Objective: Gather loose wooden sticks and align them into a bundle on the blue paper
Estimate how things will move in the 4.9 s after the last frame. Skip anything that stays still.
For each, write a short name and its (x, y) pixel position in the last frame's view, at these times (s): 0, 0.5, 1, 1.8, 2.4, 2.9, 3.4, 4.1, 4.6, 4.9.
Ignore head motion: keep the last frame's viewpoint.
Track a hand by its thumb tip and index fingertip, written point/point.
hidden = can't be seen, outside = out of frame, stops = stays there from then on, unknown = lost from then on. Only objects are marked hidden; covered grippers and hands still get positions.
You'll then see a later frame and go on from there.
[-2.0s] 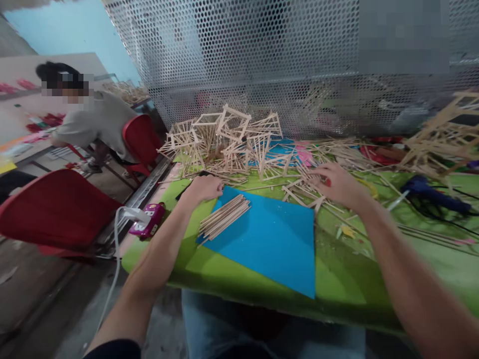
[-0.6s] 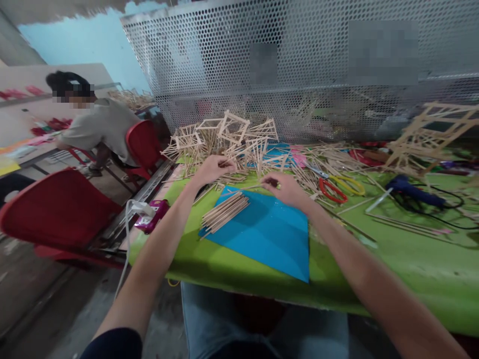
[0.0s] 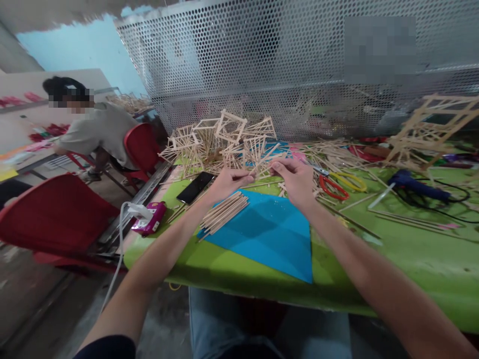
single long wooden stick: (263, 166) (277, 160) (274, 177) (272, 174) (267, 177) (264, 176) (261, 175) (264, 166) (257, 158) (258, 157)
left hand: (254, 179)/(257, 177) (248, 182)/(249, 181) (224, 199)/(223, 198) (268, 186)/(269, 192) (256, 187)/(253, 195) (232, 194)/(224, 197) (227, 186)/(223, 191) (237, 172)/(238, 171) (223, 153)/(224, 156) (215, 149)/(218, 150)
right hand: (273, 164)/(271, 162) (275, 161)/(272, 163) (274, 174)/(273, 175) (270, 178)/(268, 179) (286, 169)/(285, 170) (318, 151)/(318, 156) (298, 159)/(300, 163) (300, 157)/(302, 161) (293, 163)/(293, 163) (304, 154)/(304, 156)

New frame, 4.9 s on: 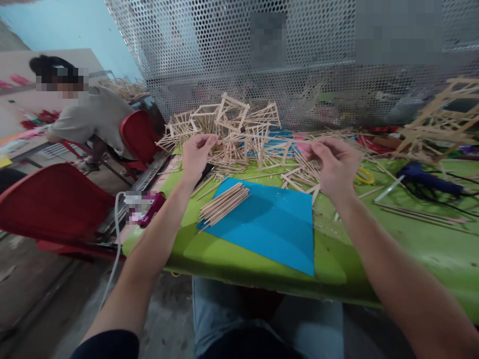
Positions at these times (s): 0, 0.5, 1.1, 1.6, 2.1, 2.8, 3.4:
bundle of wooden sticks: (225, 203) (225, 203) (228, 207) (230, 195) (244, 176) (252, 176) (261, 200)
single long wooden stick: (262, 146) (277, 150) (278, 142) (280, 142) (309, 123) (302, 130) (297, 136)
left hand: (216, 136)/(218, 138) (220, 186)/(217, 185) (236, 213)/(224, 202) (241, 199)/(227, 203) (261, 172)/(252, 177) (267, 179)/(259, 188) (269, 212)/(266, 194)
right hand: (313, 142)/(312, 145) (317, 140)/(318, 143) (315, 140)/(317, 144) (319, 139)/(320, 142) (343, 134)/(345, 140) (338, 134)/(339, 140) (333, 136)/(333, 141)

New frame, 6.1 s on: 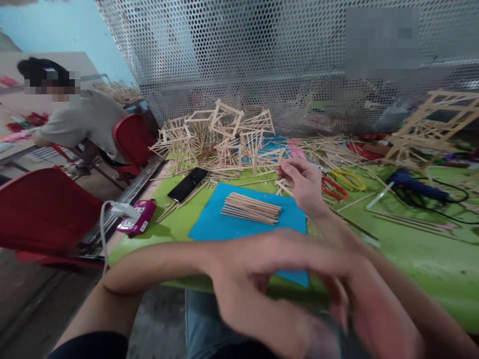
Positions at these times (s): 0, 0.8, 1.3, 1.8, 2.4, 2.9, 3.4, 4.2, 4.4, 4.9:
single long wooden stick: (260, 174) (236, 186) (238, 196) (237, 194) (236, 191) (233, 192) (237, 195) (251, 205) (262, 222) (244, 189)
right hand: (282, 165)/(283, 164) (265, 199)/(266, 200) (267, 211)/(272, 215) (280, 203)/(275, 208) (274, 206)/(269, 198) (278, 207)/(274, 208) (287, 206)/(294, 219) (285, 181)/(282, 174) (276, 191)/(270, 171) (273, 194)/(268, 196)

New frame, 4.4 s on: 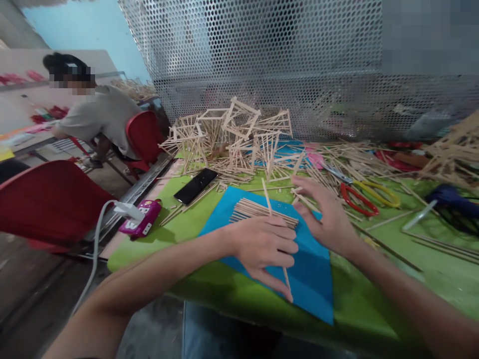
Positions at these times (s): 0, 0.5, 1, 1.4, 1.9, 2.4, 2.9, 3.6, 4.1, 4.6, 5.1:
single long wooden stick: (277, 237) (260, 199) (259, 202) (249, 204) (253, 207) (250, 202) (249, 203) (251, 203) (251, 201) (252, 208) (251, 204)
left hand: (287, 308)/(275, 261) (227, 181)/(246, 210) (282, 211)/(285, 195) (277, 210)/(281, 205) (282, 211)/(280, 208) (279, 216)/(277, 213) (280, 217)/(277, 213) (279, 215)/(279, 212) (279, 215)/(280, 213) (279, 212)/(282, 208) (279, 210)/(281, 205)
right hand: (296, 203)/(290, 179) (292, 206)/(285, 207) (293, 203)/(288, 204) (299, 214)/(288, 211) (299, 212)/(293, 211) (297, 219)/(294, 217) (295, 218)/(294, 218) (296, 220)/(303, 216) (293, 220)/(297, 215) (301, 214)/(308, 221) (295, 214)/(294, 208)

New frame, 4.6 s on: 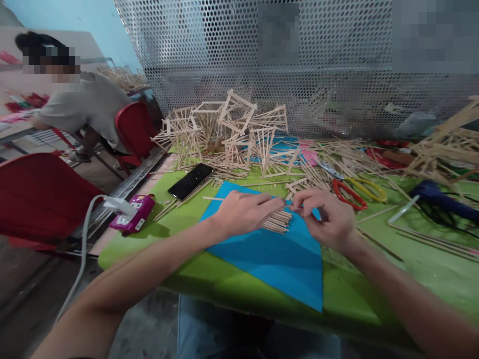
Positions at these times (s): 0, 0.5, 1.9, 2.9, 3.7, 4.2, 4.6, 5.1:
single long wooden stick: (248, 203) (247, 200) (244, 200) (251, 206) (253, 207) (243, 206) (239, 198) (246, 202)
left hand: (274, 207)/(277, 204) (274, 205)/(276, 201) (271, 211)/(280, 213) (279, 209)/(282, 205) (278, 209)/(283, 205) (273, 203)/(275, 201) (270, 197)/(270, 195) (275, 206)/(270, 204)
right hand: (296, 209)/(302, 215) (290, 209)/(289, 203) (293, 214)/(307, 221) (292, 213)/(293, 208) (296, 213)/(311, 215) (294, 211)/(313, 219) (300, 197)/(301, 194) (291, 207)/(287, 203)

